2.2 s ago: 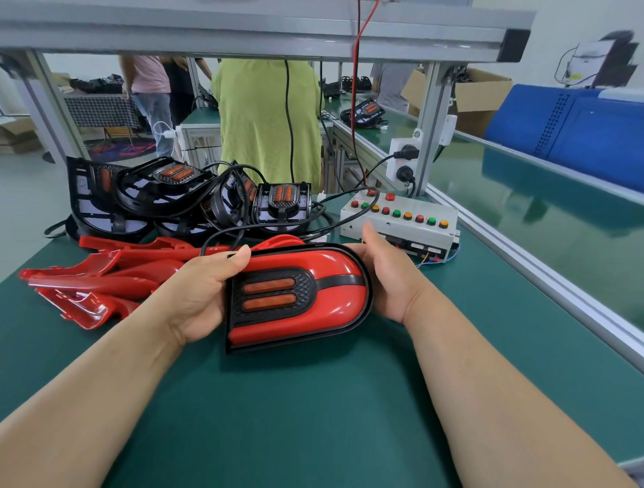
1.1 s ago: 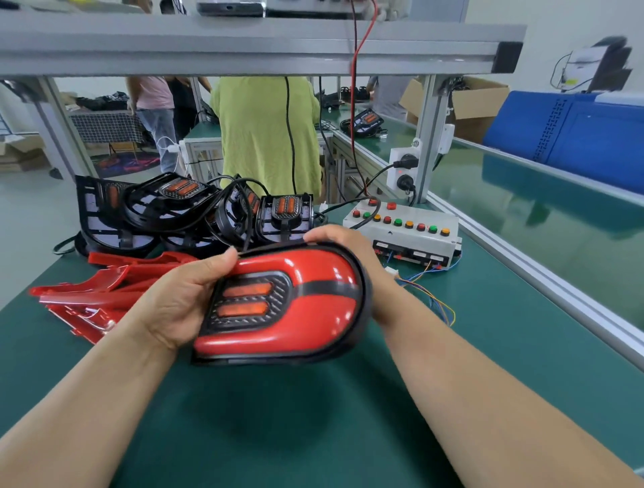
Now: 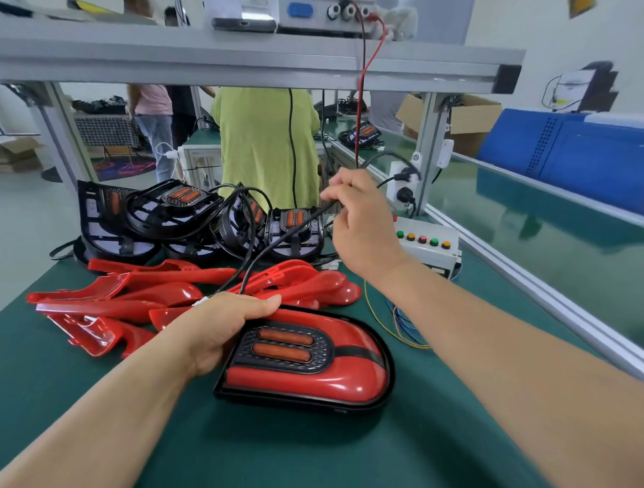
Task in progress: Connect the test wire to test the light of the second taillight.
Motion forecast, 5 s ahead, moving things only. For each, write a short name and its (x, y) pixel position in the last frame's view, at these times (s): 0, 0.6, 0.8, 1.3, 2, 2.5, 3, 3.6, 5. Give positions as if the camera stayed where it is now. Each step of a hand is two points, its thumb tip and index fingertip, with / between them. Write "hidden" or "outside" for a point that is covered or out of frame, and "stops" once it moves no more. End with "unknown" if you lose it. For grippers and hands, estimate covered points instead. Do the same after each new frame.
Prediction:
red and black taillight with cable: (307, 357) (323, 373) (322, 369) (291, 386) (335, 371) stops
coloured test wires with white connector: (402, 322) (402, 322) (402, 322) (402, 322) (418, 315) (407, 321) (407, 318) (408, 323) (412, 324)
left hand: (285, 304)/(294, 320) (309, 318)/(294, 338) (284, 316)/(260, 342) (390, 216)/(361, 221) (363, 260)/(358, 265) (346, 268)/(349, 277) (348, 271)/(348, 274) (358, 286)/(354, 277) (355, 287)/(360, 273)
right hand: (351, 211)/(327, 198) (294, 309)/(297, 310) (302, 307)/(302, 320) (265, 317)/(263, 325) (409, 278)/(410, 286) (381, 273)/(379, 272) (373, 279)/(373, 270) (367, 292)/(369, 274) (369, 292)/(374, 291)

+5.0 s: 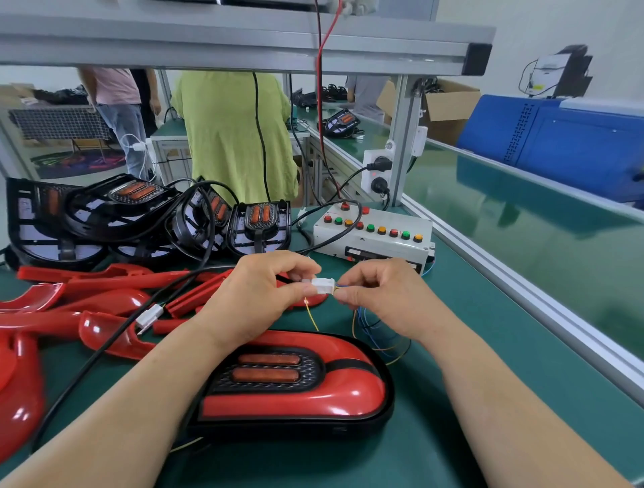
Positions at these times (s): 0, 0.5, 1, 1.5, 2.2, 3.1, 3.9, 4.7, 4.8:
coloured test wires with white connector: (374, 328) (372, 331) (369, 327) (369, 313) (369, 313) (369, 313) (364, 317) (365, 321) (370, 320)
left hand: (317, 289)/(320, 274) (318, 288)/(318, 268) (317, 288)/(316, 270) (302, 286)/(307, 264) (308, 288)/(309, 262) (304, 289)/(307, 261) (306, 289)/(310, 261) (309, 295)/(316, 264) (310, 291)/(311, 261)
right hand: (332, 294)/(336, 293) (329, 294)/(332, 295) (328, 295)/(331, 295) (313, 236)/(331, 244) (304, 252)/(326, 238) (343, 242)/(338, 234) (298, 247)/(307, 209) (311, 249)/(317, 225) (335, 237)/(344, 218)

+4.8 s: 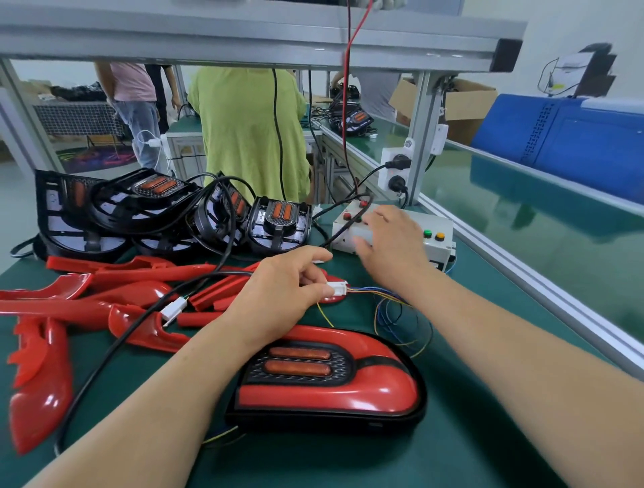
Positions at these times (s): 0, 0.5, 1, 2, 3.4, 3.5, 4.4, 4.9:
coloured test wires with white connector: (396, 317) (398, 317) (399, 315) (400, 316) (401, 316) (402, 318) (394, 333) (394, 334)
left hand: (334, 287)/(334, 257) (332, 287)/(333, 258) (341, 289)/(334, 255) (343, 288)/(335, 254) (328, 287)/(331, 272) (328, 285)/(329, 280) (333, 285)/(335, 284) (334, 284)/(334, 282)
right hand: (356, 234)/(365, 216) (353, 237)/(366, 218) (354, 230)/(365, 220) (347, 241)/(365, 219) (355, 231)/(351, 242) (342, 246)/(337, 260) (335, 291)/(336, 284) (337, 289)/(340, 282)

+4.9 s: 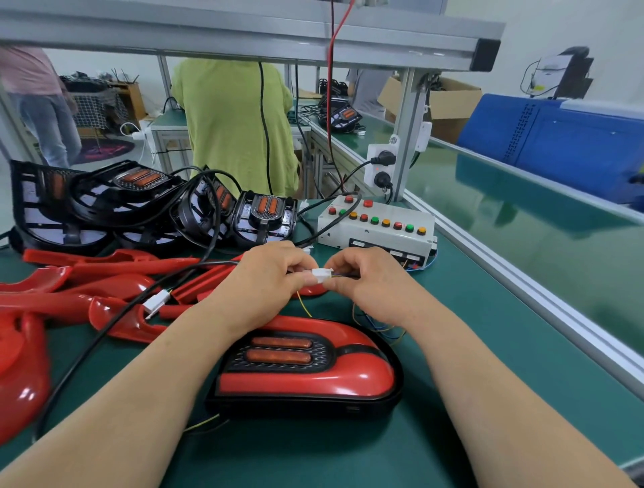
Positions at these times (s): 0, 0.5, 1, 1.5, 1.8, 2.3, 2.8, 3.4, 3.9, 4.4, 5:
red and black taillight with cable: (307, 364) (307, 365) (307, 363) (305, 373) (303, 374) (288, 285) (313, 246) (316, 248) (392, 206) (383, 210) (311, 262)
left hand: (317, 276)/(317, 275) (317, 275)/(318, 273) (305, 273)/(303, 273) (338, 311)/(297, 331) (343, 312)/(281, 320) (288, 220)/(271, 258) (256, 202)/(279, 206) (276, 228)/(291, 235) (342, 303)/(289, 212) (243, 294)/(224, 305) (245, 198)/(270, 210)
right hand: (320, 281)/(323, 274) (319, 279)/(324, 275) (339, 274)/(345, 272) (334, 281)/(333, 269) (335, 277)/(333, 269) (354, 233)/(343, 248) (339, 240)/(301, 236) (353, 248)/(306, 239) (418, 214)/(384, 204) (415, 212)/(381, 208) (336, 247)/(290, 251)

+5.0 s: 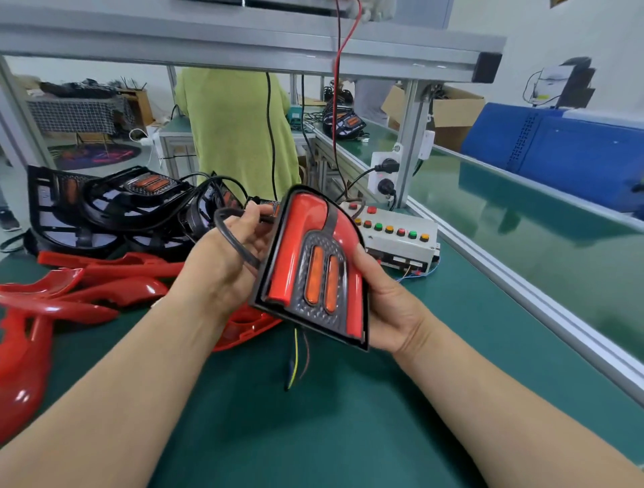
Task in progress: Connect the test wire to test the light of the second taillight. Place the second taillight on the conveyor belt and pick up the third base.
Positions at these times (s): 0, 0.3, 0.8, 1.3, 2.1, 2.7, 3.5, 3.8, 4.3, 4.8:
red and black taillight with cable: (317, 267) (307, 258) (345, 234) (460, 241) outside outside outside outside stops
left hand: (253, 204)/(277, 216) (268, 215)/(282, 215) (250, 205)/(285, 216) (396, 227)/(410, 235) outside outside outside outside (544, 262)/(549, 287) (375, 226)/(384, 234)
right hand: (341, 253)/(296, 256) (345, 243)/(302, 244) (387, 200)/(353, 221) (519, 201)/(470, 226) outside outside outside outside (607, 250)/(614, 225) (400, 240)/(404, 217)

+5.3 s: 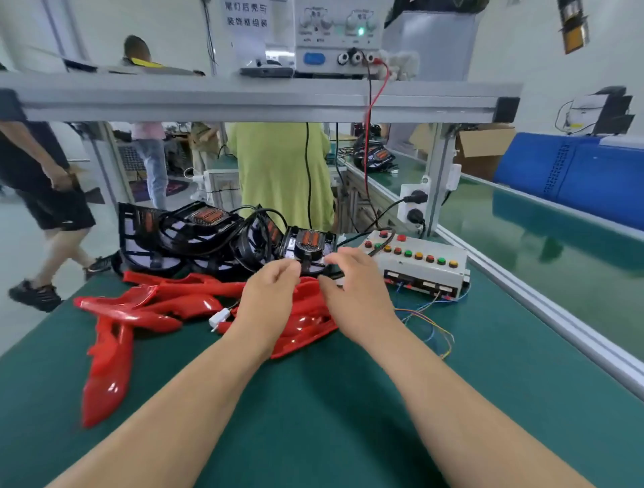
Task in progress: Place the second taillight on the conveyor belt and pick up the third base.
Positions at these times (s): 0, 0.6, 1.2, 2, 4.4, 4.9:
black taillight base with exposed LED board: (309, 249) (309, 249) (310, 249) (311, 234) (294, 328) (308, 308)
left hand: (299, 264)/(303, 274) (263, 264)/(271, 266) (286, 272)/(292, 265) (295, 246)/(295, 240) unknown
right hand: (321, 274)/(325, 256) (325, 295)/(325, 277) (330, 289)/(329, 270) (335, 285)/(335, 269) (342, 278)/(314, 285) (357, 261)/(328, 266)

